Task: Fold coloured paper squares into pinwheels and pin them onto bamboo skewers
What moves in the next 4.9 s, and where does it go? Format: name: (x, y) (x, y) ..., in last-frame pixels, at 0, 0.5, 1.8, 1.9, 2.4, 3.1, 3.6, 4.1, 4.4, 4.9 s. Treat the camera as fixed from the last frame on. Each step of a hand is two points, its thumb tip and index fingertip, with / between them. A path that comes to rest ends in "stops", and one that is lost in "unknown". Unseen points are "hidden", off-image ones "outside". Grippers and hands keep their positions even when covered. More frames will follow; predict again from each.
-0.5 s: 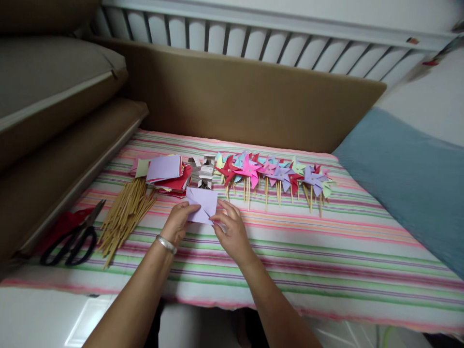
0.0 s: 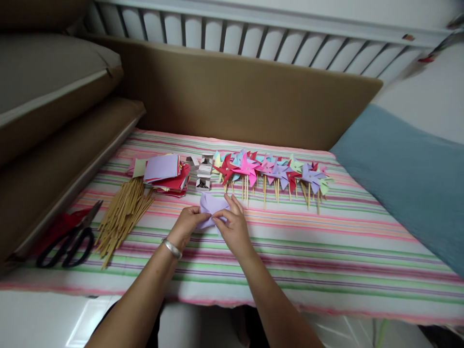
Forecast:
lavender paper square: (211, 211) (214, 214) (220, 227) (222, 226) (219, 214) (202, 208) (210, 213) (210, 216) (211, 215) (220, 230)
left hand: (213, 215)/(211, 215) (214, 220)/(215, 219) (218, 231)/(215, 231) (219, 226)/(216, 221) (220, 214)/(219, 212) (205, 207)/(203, 207) (213, 214)/(212, 213) (215, 216)/(213, 216) (215, 217)/(214, 214) (219, 232)/(219, 229)
right hand: (215, 217)/(212, 218) (217, 218)/(215, 219) (221, 229)/(218, 219) (220, 226)/(220, 215) (220, 213)/(223, 204) (215, 221)/(210, 219) (216, 216)/(215, 218) (217, 217)/(217, 219) (216, 218)/(217, 219) (221, 229)/(216, 218)

